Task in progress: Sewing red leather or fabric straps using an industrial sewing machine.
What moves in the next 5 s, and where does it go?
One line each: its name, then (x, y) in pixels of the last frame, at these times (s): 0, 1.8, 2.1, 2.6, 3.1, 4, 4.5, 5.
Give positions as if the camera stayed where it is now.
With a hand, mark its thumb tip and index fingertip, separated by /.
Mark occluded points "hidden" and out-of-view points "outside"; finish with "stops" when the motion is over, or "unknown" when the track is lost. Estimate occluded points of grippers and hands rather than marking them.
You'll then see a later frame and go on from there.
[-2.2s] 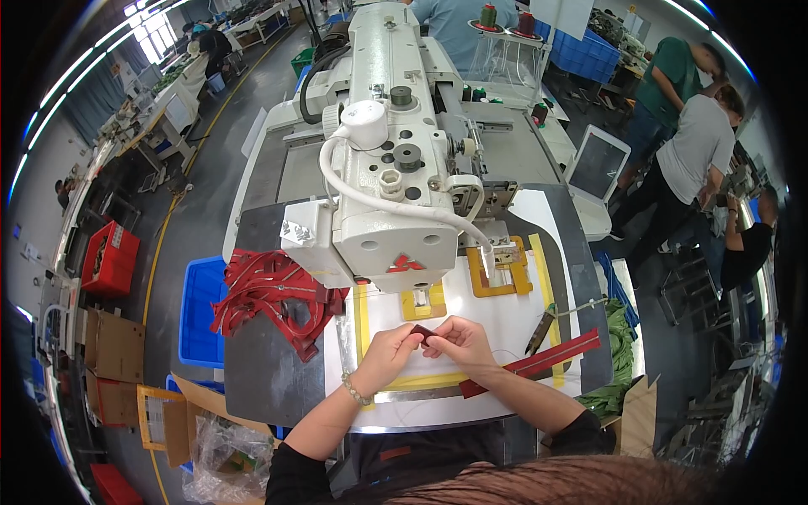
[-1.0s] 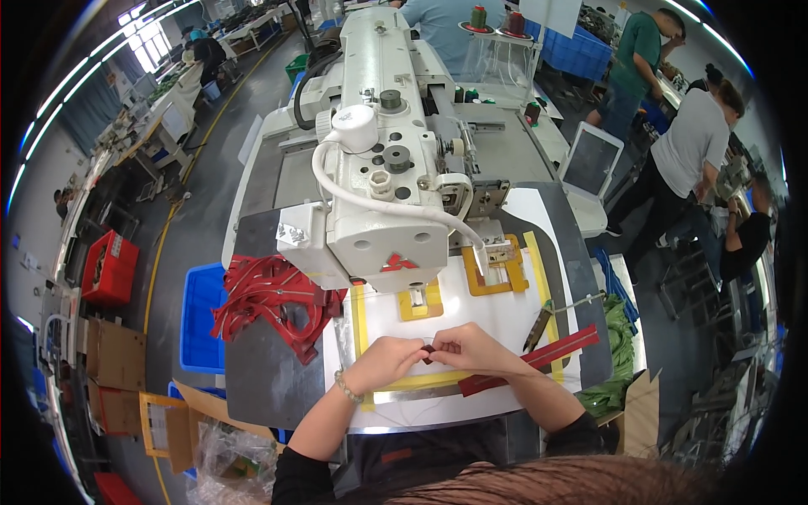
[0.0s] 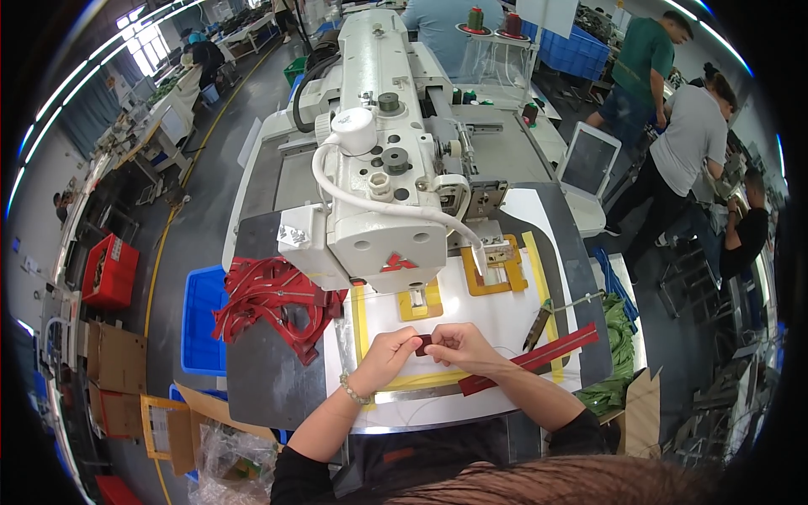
small dark red leather tab: (423, 343) (419, 293) (417, 292) (415, 299) (417, 299) (417, 299) hidden hidden
red zipper strap: (534, 359) (534, 359) (534, 359) (534, 359) (534, 359) (500, 311) (484, 284) (493, 286)
left hand: (420, 339)/(415, 351) (428, 341)/(422, 321) (426, 337)/(424, 316) (411, 330)/(409, 298) (421, 343)/(427, 330) (430, 342)/(438, 329) (438, 350)/(436, 318) (440, 351)/(447, 328)
right hand: (426, 351)/(432, 355) (418, 291)/(429, 298) (418, 301)/(432, 302) (440, 316)/(426, 307) (486, 332)/(484, 314) (564, 301)/(568, 294) (514, 294)/(500, 279) (445, 276)/(439, 266)

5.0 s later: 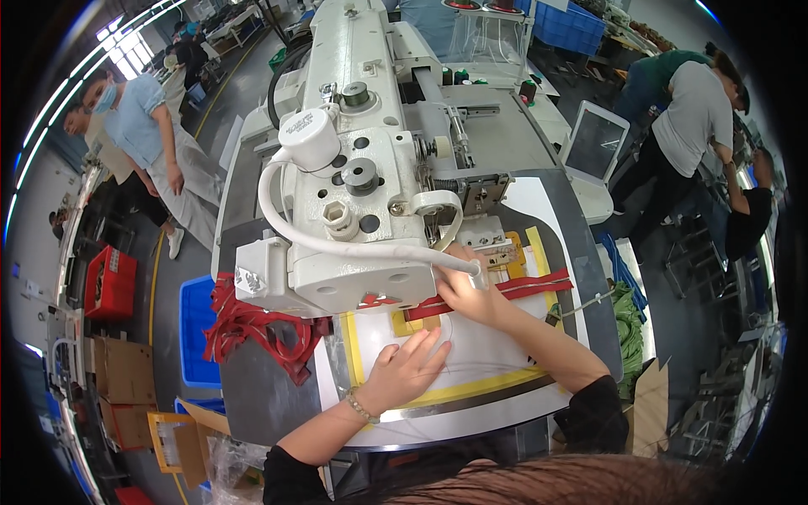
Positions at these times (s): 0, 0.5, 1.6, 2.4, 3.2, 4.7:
red zipper strap: (495, 293) (494, 293) (540, 284) (547, 283) (547, 283) (519, 290)
left hand: (439, 363)/(446, 340) (444, 372)/(446, 343) (447, 374)/(447, 347) (447, 373)/(448, 345) (447, 375)/(446, 345) (405, 342)/(405, 322)
right hand: (442, 280)/(434, 269) (458, 318)/(444, 306) (464, 318)/(451, 301) (466, 316)/(453, 302) (465, 318)/(452, 304) (458, 322)/(444, 314)

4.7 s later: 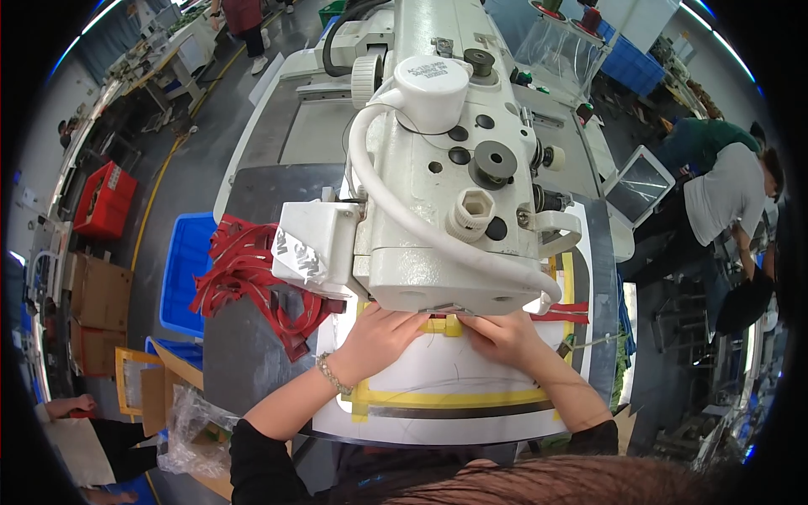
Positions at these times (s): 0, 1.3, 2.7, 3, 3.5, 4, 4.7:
red zipper strap: (545, 313) (519, 312) stops
left hand: (418, 337)/(424, 317) (417, 333)/(421, 307) (414, 329)/(426, 304) (413, 328)/(425, 305) (411, 325)/(425, 302) (409, 325)/(423, 303) (397, 326)/(403, 299)
right hand: (476, 329)/(466, 319) (447, 334)/(449, 309) (444, 332)/(444, 305) (444, 332)/(444, 306) (445, 331)/(444, 305) (444, 332)/(443, 306) (444, 339)/(445, 317)

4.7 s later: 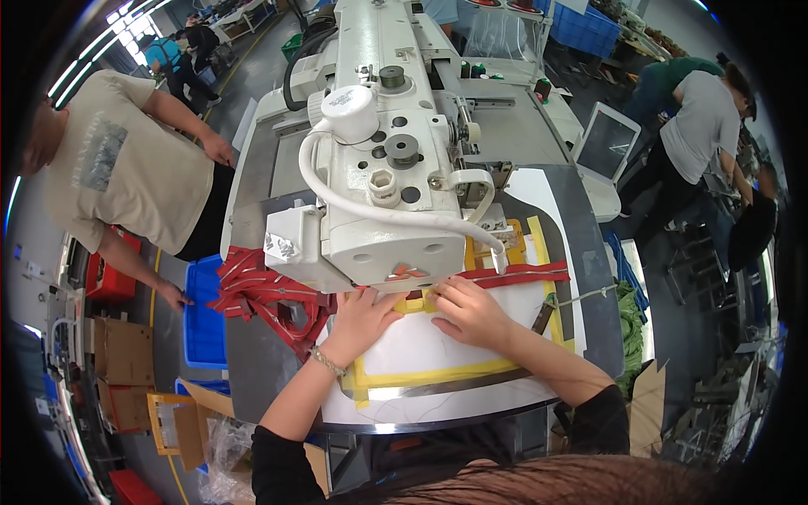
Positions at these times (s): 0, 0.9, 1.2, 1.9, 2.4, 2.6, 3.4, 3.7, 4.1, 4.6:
red zipper strap: (502, 276) (508, 260) (507, 259) (499, 285) (486, 400) (473, 426) (333, 418) (334, 418) (334, 427) (336, 425)
black thread snips on a cord: (544, 316) (544, 316) (544, 316) (544, 316) (544, 316) (544, 316) (424, 380) (369, 370) stops
left hand: (395, 318)/(396, 292) (416, 301)/(404, 288) (411, 303)/(395, 290) (405, 316)/(385, 291) (432, 350)/(412, 346) (434, 392)/(423, 390) (343, 374)/(353, 375) (346, 372)/(353, 370) (352, 377)/(356, 373) (354, 382)/(357, 379)
right hand: (439, 321)/(434, 300) (445, 299)/(440, 281) (447, 300)/(444, 283) (453, 299)/(467, 291) (444, 433)/(460, 430) (433, 471)/(440, 463) (437, 371)/(423, 352) (394, 358)/(371, 340) (396, 357)/(385, 341) (398, 357)/(387, 344)

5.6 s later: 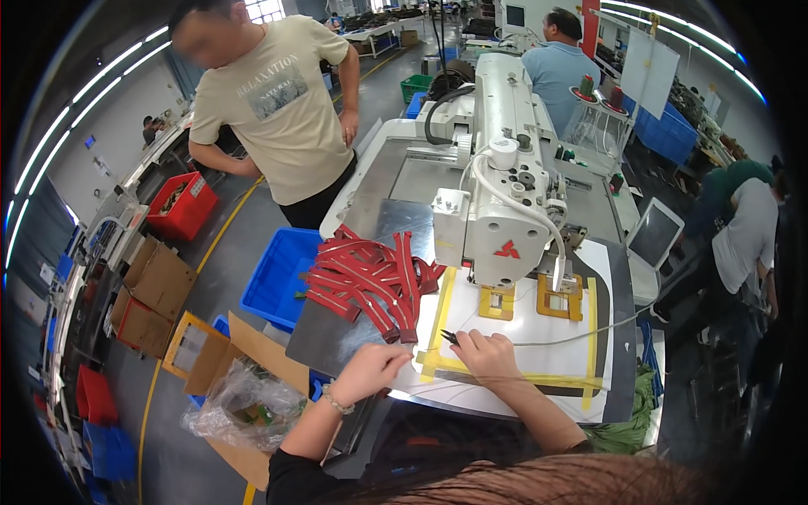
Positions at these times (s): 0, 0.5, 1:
red zipper strap: (350, 318) (335, 287) hidden
black thread snips on a cord: (454, 340) (543, 378) (586, 385)
left hand: (407, 357)/(409, 358) (357, 304)/(345, 277) (434, 358)/(439, 342)
right hand: (458, 348)/(466, 345) (529, 383)/(546, 365) (574, 385)/(588, 372)

